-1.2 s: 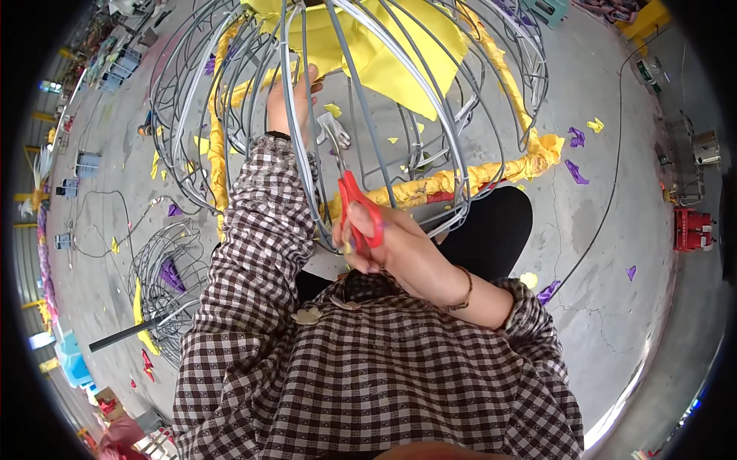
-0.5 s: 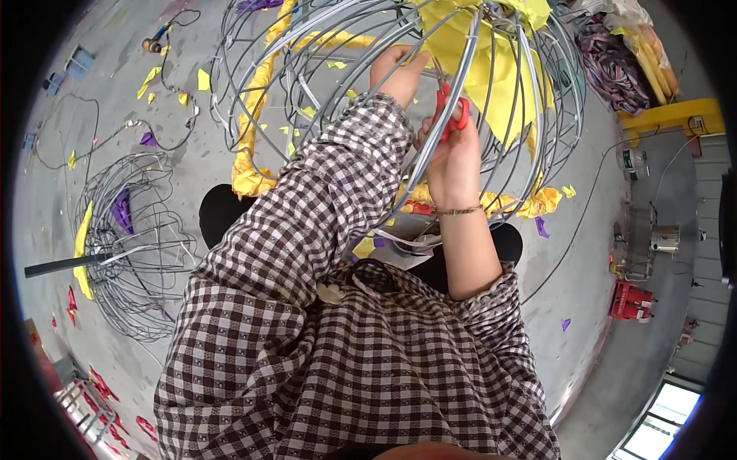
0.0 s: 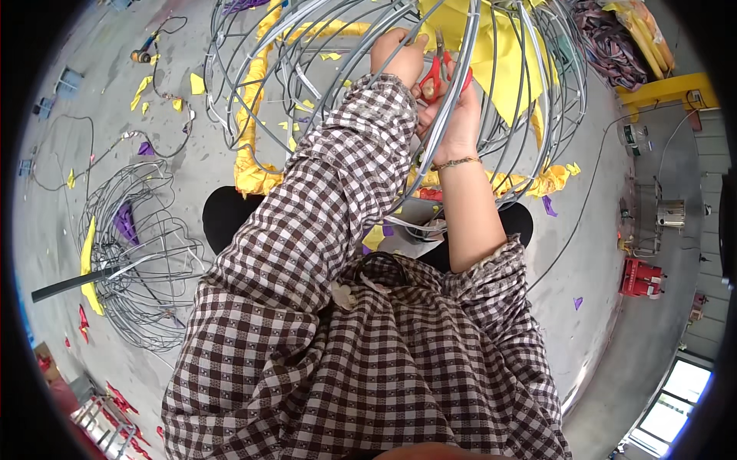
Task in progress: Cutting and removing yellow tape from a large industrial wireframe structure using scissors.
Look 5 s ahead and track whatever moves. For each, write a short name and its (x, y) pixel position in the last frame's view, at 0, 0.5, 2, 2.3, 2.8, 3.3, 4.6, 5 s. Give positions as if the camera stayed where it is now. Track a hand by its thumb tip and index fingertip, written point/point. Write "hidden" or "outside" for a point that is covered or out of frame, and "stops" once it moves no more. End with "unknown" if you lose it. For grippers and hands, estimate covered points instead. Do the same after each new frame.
red-handled scissors: (442, 62) (434, 62) (454, 106) (457, 115) (466, 168) (519, 193) (539, 165) (540, 125)
large gray wireframe structure: (403, 92) (399, 92) (404, 85) (403, 87) (405, 88) (416, 99) (418, 85) (422, 84)
left hand: (426, 40)/(413, 42) (423, 44)/(414, 42) (425, 33)/(409, 44) (420, 28)/(406, 39) (418, 33)/(400, 37) (429, 63)/(390, 43) (461, 57)/(453, 59) (469, 64)/(461, 66)
right hand: (462, 66)/(433, 85) (459, 61)/(428, 88) (455, 105)/(435, 122) (454, 119)/(429, 133) (476, 179)/(452, 203) (529, 202)/(526, 226) (543, 178)/(515, 189) (540, 134)/(514, 112)

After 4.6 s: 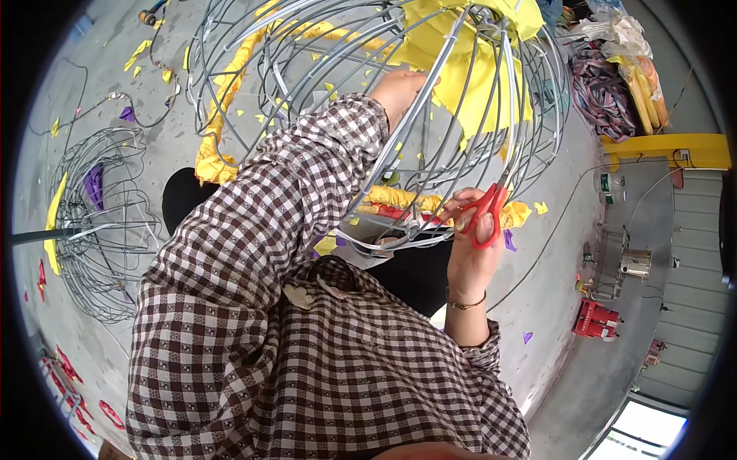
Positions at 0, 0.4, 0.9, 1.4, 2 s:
red-handled scissors: (493, 201) (501, 162) (501, 159) (536, 216) (459, 103)
yellow fabric sheet: (474, 67) (470, 68) (471, 65) (477, 67) (480, 47)
left hand: (440, 83)/(432, 83) (447, 91)/(439, 91) (456, 93)/(450, 97) (405, 68)/(410, 73) (432, 71)/(430, 69)
right hand: (494, 215)/(464, 222) (498, 171)/(478, 146) (494, 168)/(462, 156) (518, 231)/(500, 210) (478, 131)/(506, 124)

